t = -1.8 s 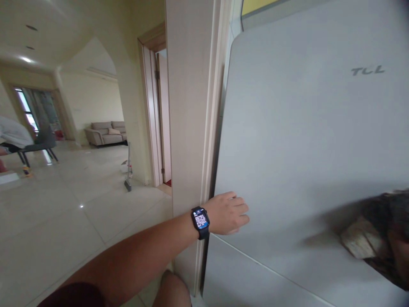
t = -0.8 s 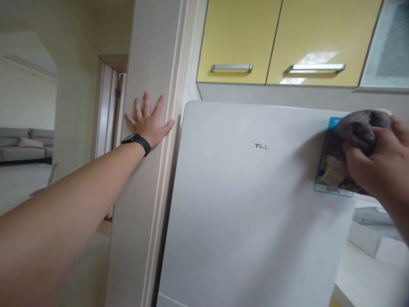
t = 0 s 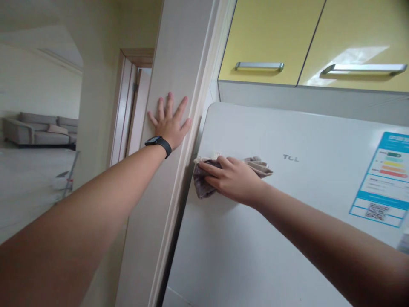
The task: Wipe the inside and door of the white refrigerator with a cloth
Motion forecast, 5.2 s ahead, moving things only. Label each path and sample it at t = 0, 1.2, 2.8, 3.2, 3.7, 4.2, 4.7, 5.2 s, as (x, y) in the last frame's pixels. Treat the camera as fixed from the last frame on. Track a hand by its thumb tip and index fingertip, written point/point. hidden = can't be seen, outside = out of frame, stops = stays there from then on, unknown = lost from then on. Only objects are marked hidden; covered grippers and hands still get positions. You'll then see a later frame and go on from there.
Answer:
grey and cream patterned cloth: (224, 175) (228, 173) (399, 222) outside (206, 303) (394, 290) (358, 180) outside
right hand: (214, 178)/(211, 177) (222, 177)/(220, 169) (380, 226)/(390, 213) outside outside/(199, 303) (381, 277)/(401, 271) (351, 181)/(349, 161) unknown

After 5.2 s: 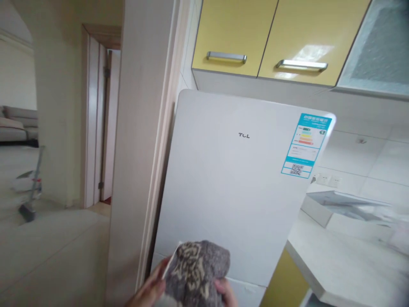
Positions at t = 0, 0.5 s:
grey and cream patterned cloth: (195, 275) (127, 295)
left hand: (168, 262)/(173, 244) (115, 281)/(129, 272)

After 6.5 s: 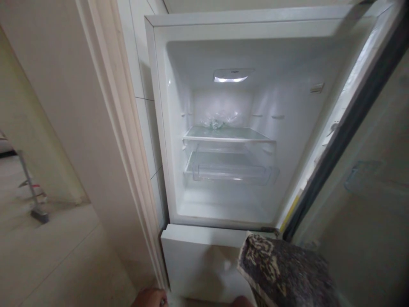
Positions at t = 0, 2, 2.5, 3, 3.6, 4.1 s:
grey and cream patterned cloth: hidden (201, 227) (268, 285) outside hidden hidden

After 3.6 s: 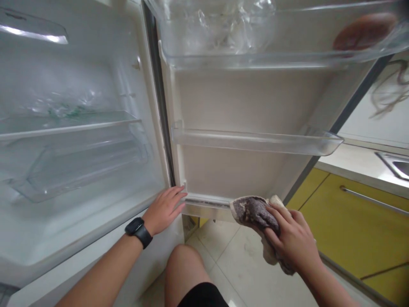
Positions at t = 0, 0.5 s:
grey and cream patterned cloth: (262, 223) (260, 211)
right hand: (266, 224)/(264, 207) (264, 212)/(263, 198)

